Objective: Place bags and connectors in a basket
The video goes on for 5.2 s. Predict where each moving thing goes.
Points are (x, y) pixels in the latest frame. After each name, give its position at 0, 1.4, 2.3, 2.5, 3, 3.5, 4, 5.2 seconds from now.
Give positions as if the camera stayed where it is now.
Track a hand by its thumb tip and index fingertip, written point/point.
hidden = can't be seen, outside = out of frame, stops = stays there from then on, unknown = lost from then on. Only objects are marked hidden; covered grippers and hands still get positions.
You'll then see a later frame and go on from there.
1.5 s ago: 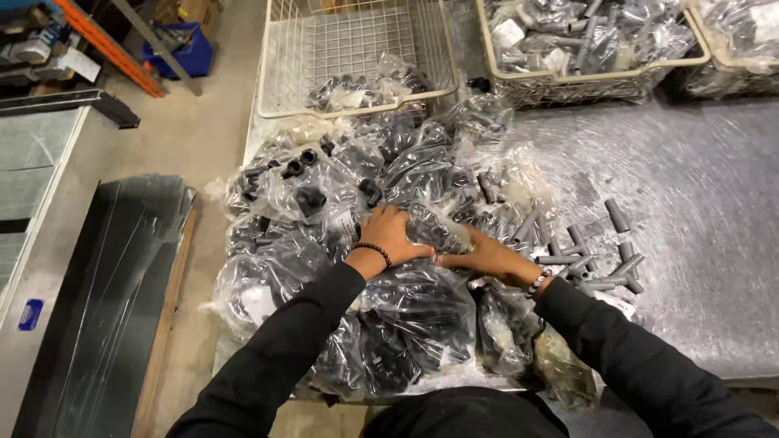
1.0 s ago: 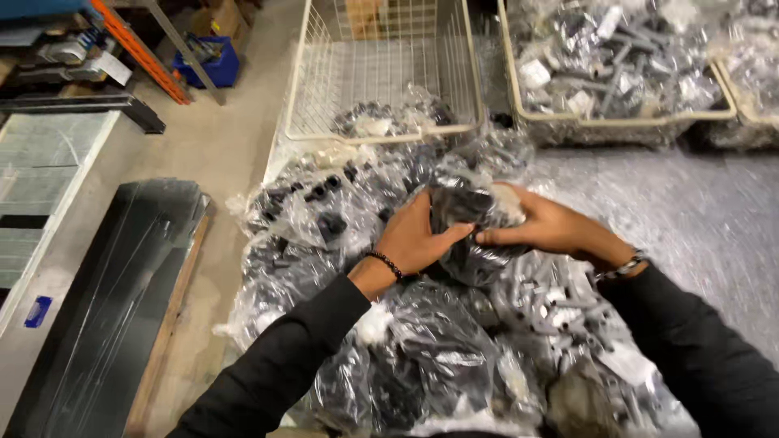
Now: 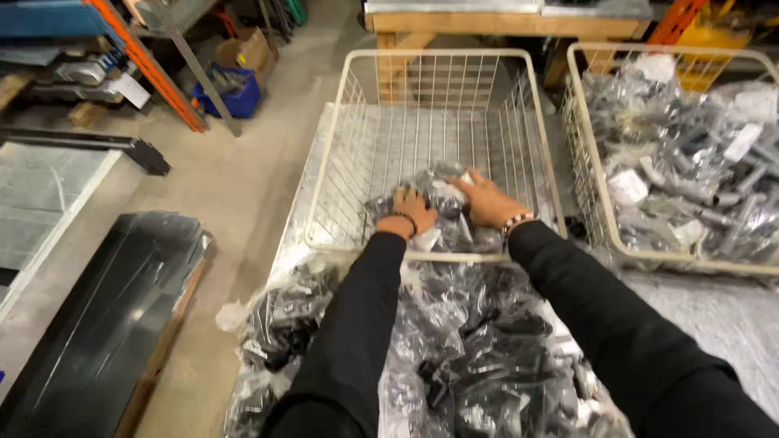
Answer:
clear bag of black fittings: (443, 204) (477, 232) stops
clear bag of dark connectors: (505, 377) (516, 376) (502, 351) (533, 369) (567, 186) (510, 148) (471, 180) (479, 190)
round bag of black connectors: hidden (500, 393) (500, 393) (500, 393) (500, 393) (500, 393) (500, 393) (542, 419)
left hand: (433, 211)/(419, 203) (488, 379)/(503, 341) (481, 331)/(473, 296) (532, 351)/(527, 304) (570, 165)/(574, 119) (491, 177)/(499, 145) (491, 219)/(484, 211) (566, 396)/(545, 370)
right hand: (473, 209)/(443, 183) (534, 413)/(541, 369) (612, 394)/(541, 342) (621, 399)/(525, 335) (591, 203)/(584, 157) (505, 154)/(511, 130) (529, 201)/(503, 185) outside/(594, 398)

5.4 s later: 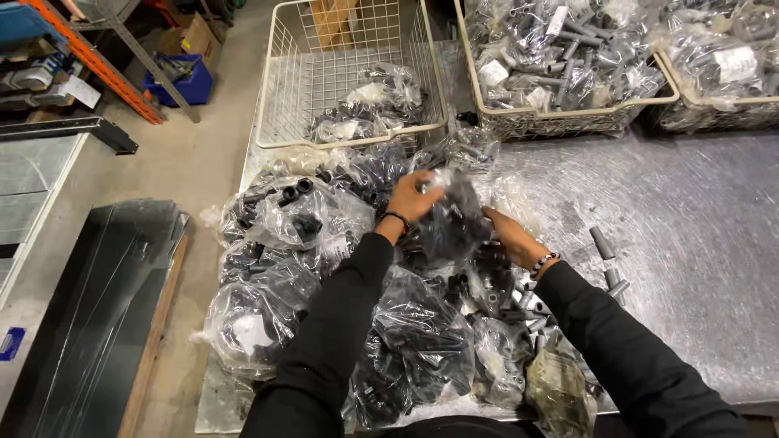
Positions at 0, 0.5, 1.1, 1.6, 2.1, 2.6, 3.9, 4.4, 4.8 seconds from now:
round bag of black connectors: (450, 219) (447, 129) (393, 6) (385, 45) stops
small bag of black fittings: hidden hidden hidden hidden (399, 193) (428, 209) (452, 156) (411, 60) (406, 104)
left hand: (453, 190)/(439, 178) (427, 101)/(421, 88) (393, 43)/outside (387, 71)/(392, 35) (396, 76)/(402, 75) (425, 214)/(415, 207) (462, 131)/(469, 120) (397, 82)/(426, 47) (416, 127)/(416, 101)
right hand: (479, 205)/(478, 210) (486, 118)/(444, 137) outside (401, 61)/(406, 37) (418, 75)/(409, 70) (427, 206)/(442, 208) (462, 139)/(445, 148) (414, 60)/(402, 73) (403, 79)/(397, 91)

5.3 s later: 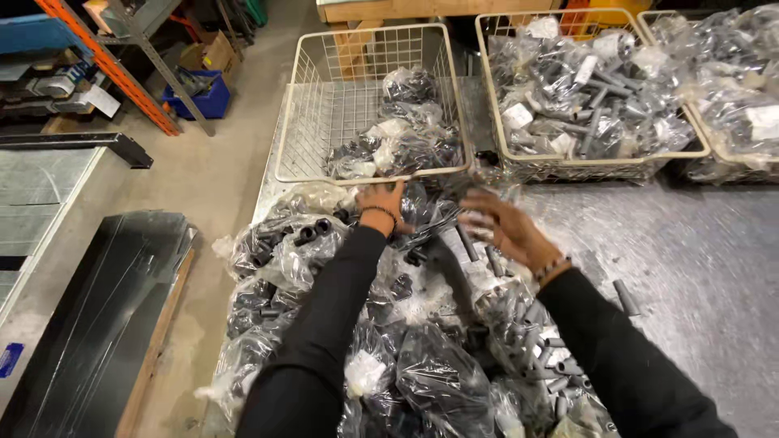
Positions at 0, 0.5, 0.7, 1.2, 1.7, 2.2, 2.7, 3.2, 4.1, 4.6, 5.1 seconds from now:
loose plastic bag of black fittings: (422, 209) (432, 215) (428, 213) (442, 220) (341, 131) (337, 143) (309, 150) stops
plastic bag of dark grey fittings: hidden hidden hidden hidden hidden hidden (419, 218) (419, 218) (447, 201) (473, 183) (371, 61)
left hand: (404, 219)/(401, 182) (414, 199)/(418, 189) (416, 187)/(424, 176) (450, 184)/(451, 172) (349, 88)/(330, 87) (334, 121)/(333, 119) (325, 149)/(322, 155) (408, 197)/(394, 199) (427, 216)/(424, 197) (455, 198)/(457, 170) (371, 71)/(351, 63)
right hand: (480, 197)/(467, 190) (501, 268)/(485, 261) (495, 273)/(479, 266) (457, 255)/(464, 246) (357, 157)/(381, 137) (315, 138)/(328, 120) (337, 147)/(325, 144) (457, 198)/(449, 191) (418, 201)/(452, 216) (453, 195)/(496, 194) (347, 84)/(370, 59)

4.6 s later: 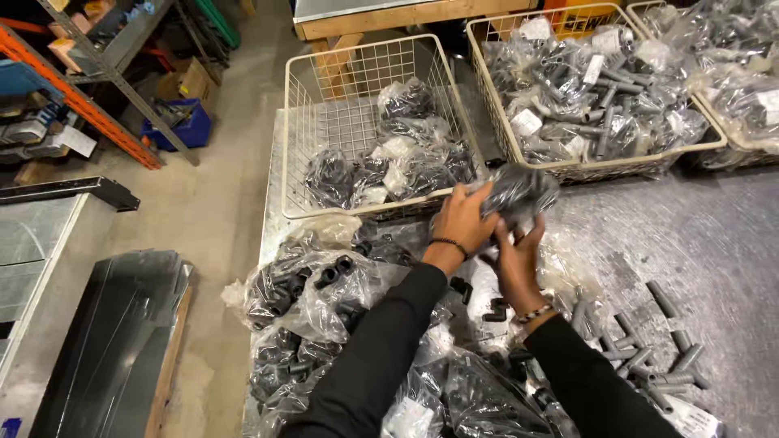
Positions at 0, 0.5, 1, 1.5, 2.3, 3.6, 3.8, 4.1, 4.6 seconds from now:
plastic bag of dark grey fittings: (516, 198) (388, 78) (363, 153) (343, 152) stops
open clear bag with a few black elbows: (341, 292) (341, 292) (341, 292) (341, 292) (325, 305) (329, 293) (329, 289) (358, 286) (338, 293)
left hand: (496, 215)/(493, 184) (387, 88)/(362, 80) (358, 123)/(349, 123) (330, 201)/(329, 212) (302, 275)/(300, 258) (276, 286)/(272, 278) (301, 272)/(296, 265) (345, 270)/(348, 249) (317, 278)/(323, 256)
right hand: (499, 214)/(542, 207) (367, 106)/(387, 76) (363, 138)/(357, 138) (386, 202)/(384, 201) (355, 326)/(347, 307) (387, 222)/(389, 214) (440, 264)/(440, 247) (440, 265)/(431, 248) (414, 221)/(420, 215)

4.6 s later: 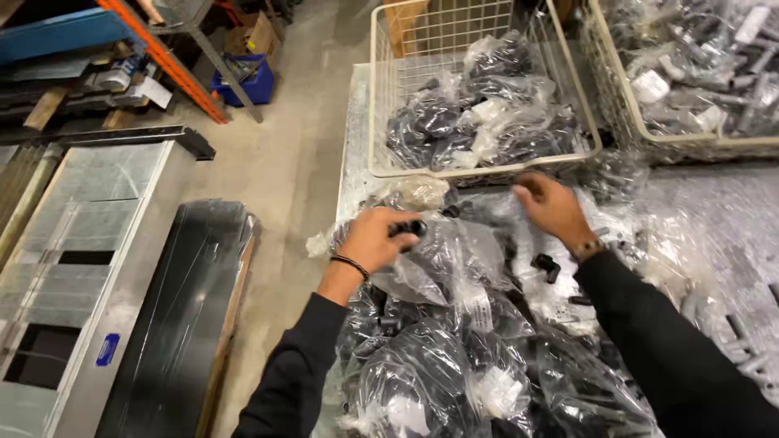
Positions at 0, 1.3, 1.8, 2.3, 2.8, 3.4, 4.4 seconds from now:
open clear bag with a few black elbows: (438, 255) (415, 246) (422, 237) (434, 236) (428, 245) (476, 159) (479, 103)
left hand: (415, 239)/(422, 217) (353, 217)/(353, 215) (360, 208)/(351, 198) (415, 230)/(425, 200) (411, 250)/(428, 247) (471, 156)/(483, 146) (414, 170)/(417, 170)
right hand: (513, 189)/(517, 183) (473, 235)/(476, 234) (476, 207)/(478, 210) (433, 223)/(416, 213) (422, 278)/(418, 209) (462, 160)/(456, 135) (507, 87)/(477, 86)

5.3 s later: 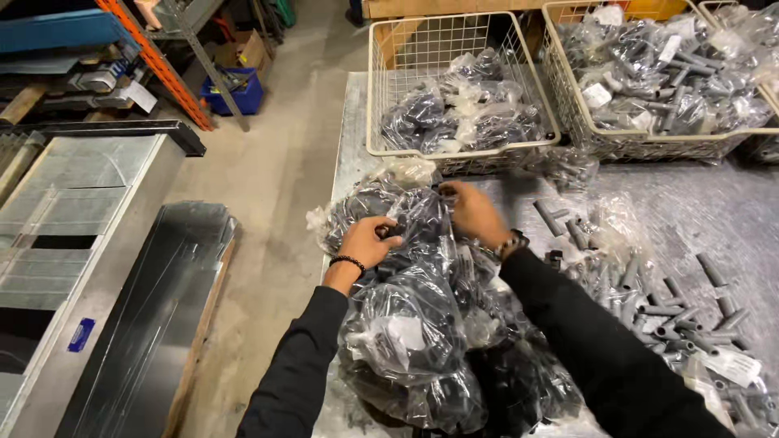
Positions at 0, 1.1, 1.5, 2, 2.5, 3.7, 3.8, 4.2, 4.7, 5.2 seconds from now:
black elbow connector: (447, 195) (458, 110) (439, 108) (439, 108) (439, 108) (439, 108) (439, 108) (439, 108) (439, 108) hidden
black elbow connector: hidden hidden (369, 224) (384, 186) (458, 107) hidden hidden (442, 107) (442, 107) hidden
black elbow connector: hidden hidden hidden hidden hidden (436, 98) (454, 100) stops
black elbow connector: hidden hidden hidden hidden (438, 190) (438, 190) (438, 190) (438, 190) (449, 164) (438, 109)
left hand: (401, 241)/(394, 227) (357, 229)/(359, 225) (361, 239)/(360, 238) (367, 261)/(364, 247) (365, 269)/(371, 249) (360, 264)/(359, 247) stops
right hand: (454, 205)/(440, 188) (461, 111)/(469, 112) (384, 230)/(371, 226) (387, 200)/(381, 190) (466, 111)/(455, 108) (440, 106)/(440, 93) (458, 107)/(462, 103) (425, 145)/(418, 141) (454, 174)/(441, 154) (468, 131)/(435, 115)

